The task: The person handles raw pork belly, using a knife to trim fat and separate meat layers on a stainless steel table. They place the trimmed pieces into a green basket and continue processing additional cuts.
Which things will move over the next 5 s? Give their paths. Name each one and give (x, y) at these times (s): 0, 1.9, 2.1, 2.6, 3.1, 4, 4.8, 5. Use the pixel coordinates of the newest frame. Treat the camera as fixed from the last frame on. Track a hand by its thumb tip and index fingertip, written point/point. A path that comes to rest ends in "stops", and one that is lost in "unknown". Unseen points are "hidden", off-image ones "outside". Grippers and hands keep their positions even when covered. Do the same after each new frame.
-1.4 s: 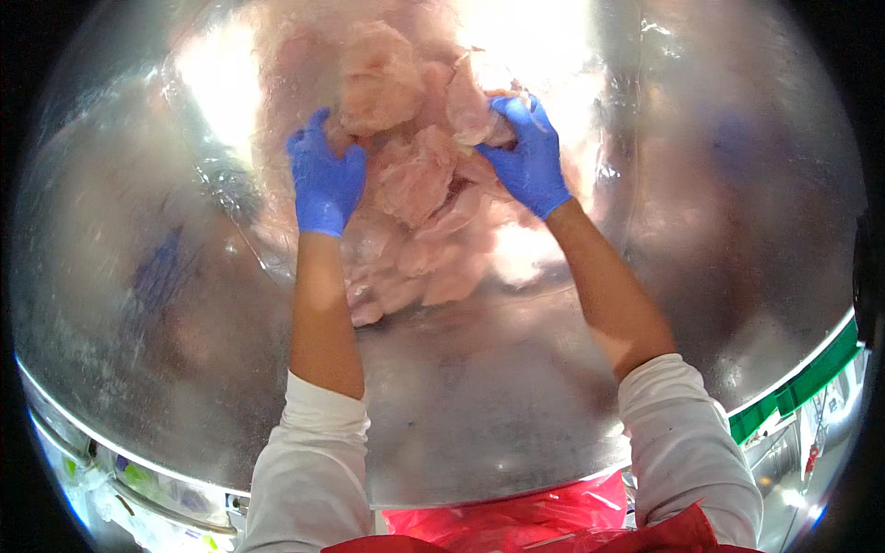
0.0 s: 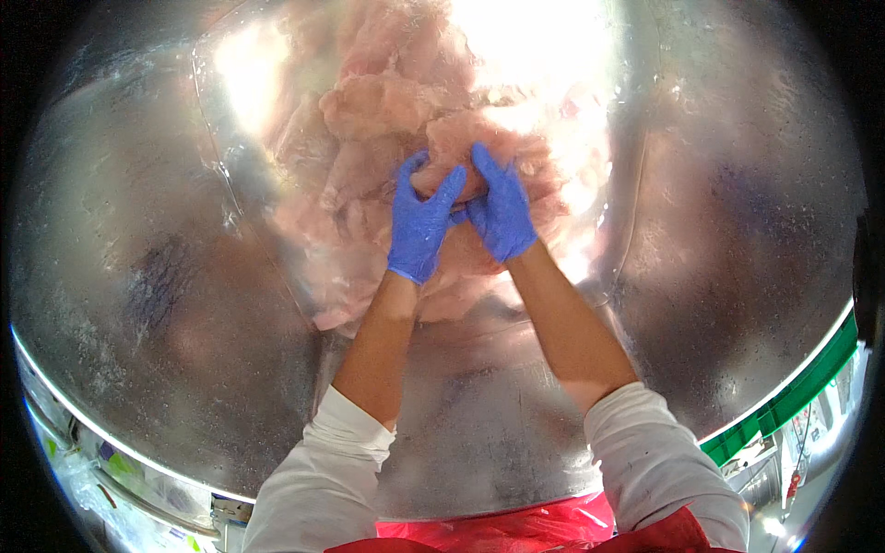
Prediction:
left hand: (456, 172)/(427, 153) (360, 202)/(356, 188) (355, 252)/(322, 242) (373, 353)/(349, 323) (366, 477)/(353, 461) (385, 487)/(386, 478) (375, 483)/(369, 478) (423, 499)/(419, 491)
right hand: (472, 153)/(465, 148) (397, 191)/(403, 157) (447, 252)/(468, 221) (543, 345)/(541, 336) (573, 400)/(591, 372) (579, 469)/(584, 440) (266, 477)/(240, 457) (252, 443)/(241, 429)

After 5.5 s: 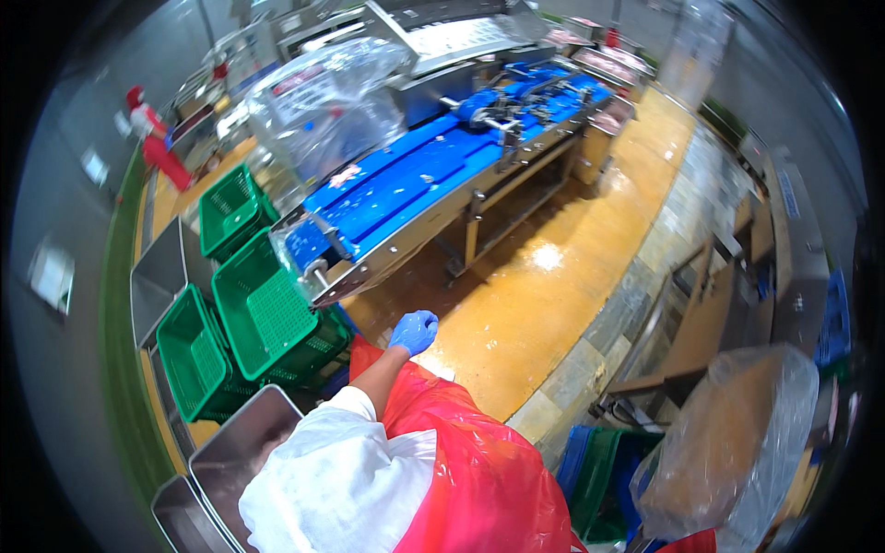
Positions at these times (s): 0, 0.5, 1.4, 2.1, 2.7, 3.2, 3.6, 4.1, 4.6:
black-handled knife: (329, 232) (332, 235) (722, 489) outside outside hidden outside hidden hidden
left hand: (431, 323)/(433, 321) (356, 255)/(346, 267) (641, 485)/(650, 476) outside outside outside outside outside outside
right hand: (594, 484)/(590, 485) (559, 415)/(553, 417) (570, 551)/(573, 534) outside outside unknown

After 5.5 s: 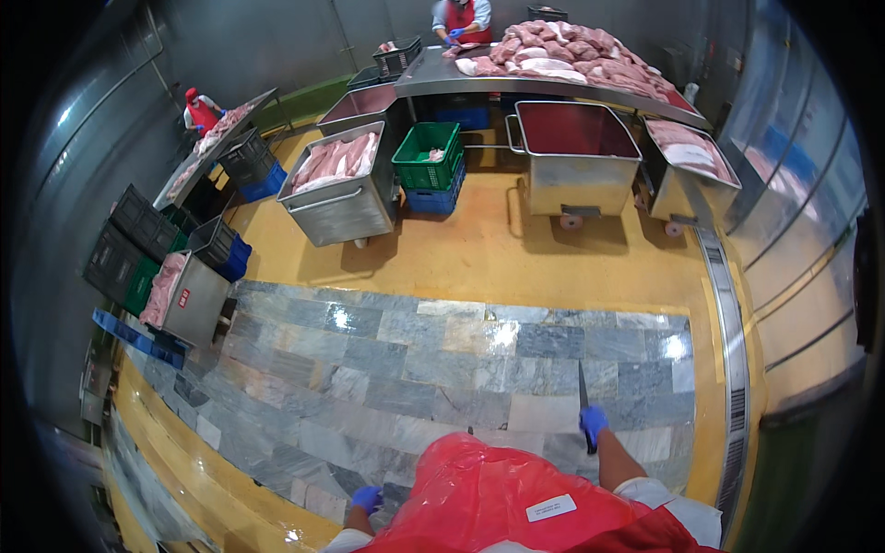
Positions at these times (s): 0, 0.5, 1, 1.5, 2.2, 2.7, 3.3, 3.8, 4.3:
black-handled knife: (585, 404) (556, 291) (524, 207) (493, 110) (505, 84) (498, 73) stops
left hand: (385, 494)/(386, 497) (387, 330)/(385, 336) (389, 241)/(387, 250) (405, 187)/(403, 191) (450, 68)/(449, 68) (460, 48)/(461, 43) (473, 49)/(474, 46) (472, 45)/(472, 42) (485, 41)/(486, 37)
right hand: (580, 415)/(581, 420) (554, 300)/(555, 303) (522, 211)/(523, 215) (492, 114)/(494, 117) (503, 87)/(503, 89) (497, 77)/(498, 79) stops

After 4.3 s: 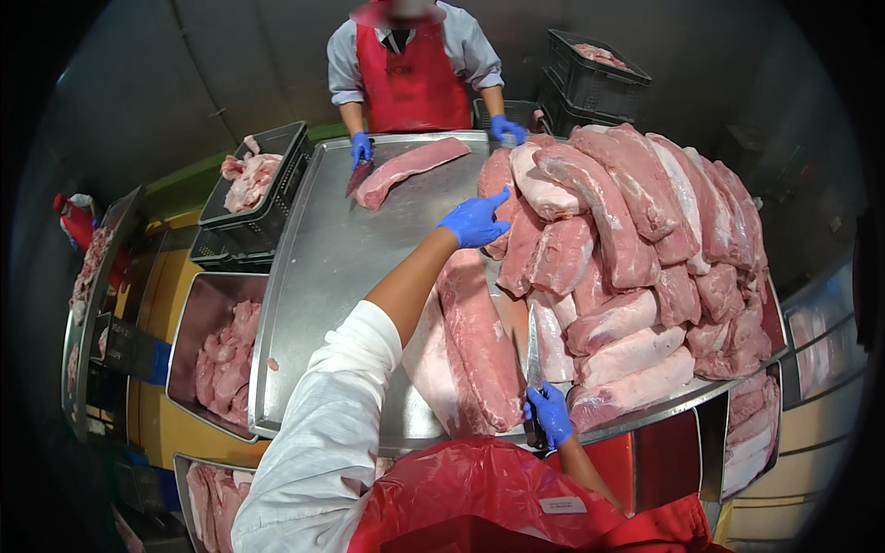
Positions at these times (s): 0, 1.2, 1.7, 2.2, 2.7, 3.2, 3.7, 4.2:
black-handled knife: (534, 371) (517, 376) (511, 372) (521, 384) (518, 364) (546, 375) (555, 342) (484, 361)
honing steel with black handle: hidden (434, 148) (361, 248) (377, 255) (330, 273) (270, 336) (327, 416) (351, 362)
left hand: (504, 226)/(505, 192) (385, 244)/(389, 233) (363, 262)/(361, 253) (362, 282)/(356, 273) (339, 310)/(350, 314) (260, 318)/(279, 311) (349, 455)/(354, 458) (326, 386)/(320, 386)
right hand: (529, 390)/(528, 396) (507, 402)/(507, 406) (502, 400)/(501, 404) (511, 409)/(509, 412) (510, 394)/(508, 398) (545, 373)/(540, 378) (538, 369)/(541, 369) (473, 387)/(476, 387)

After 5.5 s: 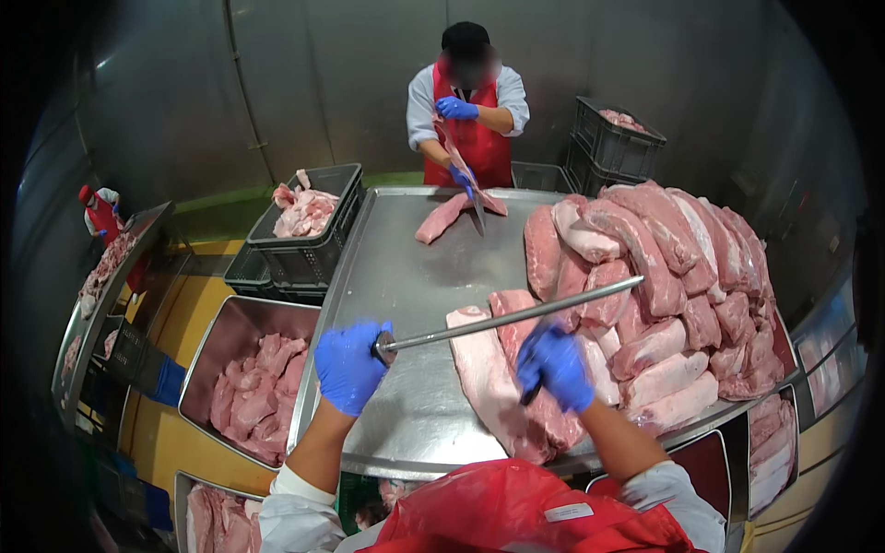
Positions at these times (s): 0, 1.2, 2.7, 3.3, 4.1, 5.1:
black-handled knife: (548, 339) (667, 267) (590, 316) (562, 371) (524, 377) (630, 311)
honing steel with black handle: (491, 322) (493, 317) (490, 363) (494, 368) (512, 336) (483, 358)
left hand: (392, 330)/(377, 344) (386, 320)/(370, 340) (486, 441)/(470, 450) (421, 397)/(417, 393) (431, 379)/(422, 378) (440, 414)/(433, 415)
right hand: (525, 345)/(524, 358) (604, 301)/(604, 306) (570, 336)/(569, 325) (553, 383)/(551, 372) (550, 382)/(553, 378) (617, 328)/(615, 317)

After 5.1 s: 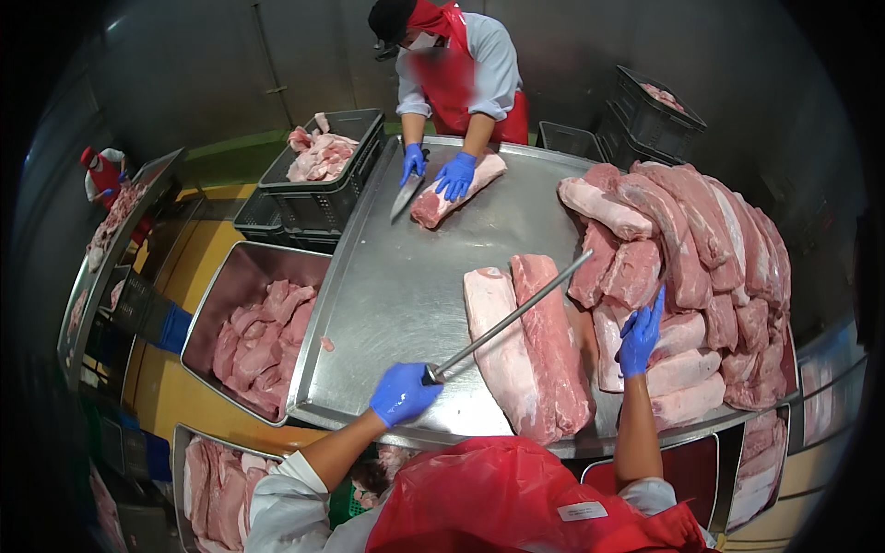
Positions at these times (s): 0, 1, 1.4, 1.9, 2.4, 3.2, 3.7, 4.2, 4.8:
black-handled knife: (653, 297) (542, 327) (499, 357) (665, 288) (668, 280) (585, 330) (569, 316) (574, 336) (644, 297)
honing steel with black handle: (495, 329) (527, 289) (530, 320) (533, 314) (542, 316) (476, 293) (522, 319) (518, 315) (525, 320)
left hand: (445, 386)/(437, 386) (449, 338)/(438, 335) (506, 407)/(489, 414) (475, 392)/(465, 399) (453, 346)/(444, 344) (452, 378)/(440, 384) (495, 416)/(475, 419) (443, 352)/(436, 349) (437, 356)/(430, 347)
right hand: (637, 313)/(636, 300) (581, 347)/(584, 345) (538, 355)/(539, 327) (633, 299)/(648, 284) (629, 302)/(624, 300) (575, 348)/(577, 332) (556, 341)/(562, 328) (577, 344)/(575, 336) (631, 323)/(614, 325)

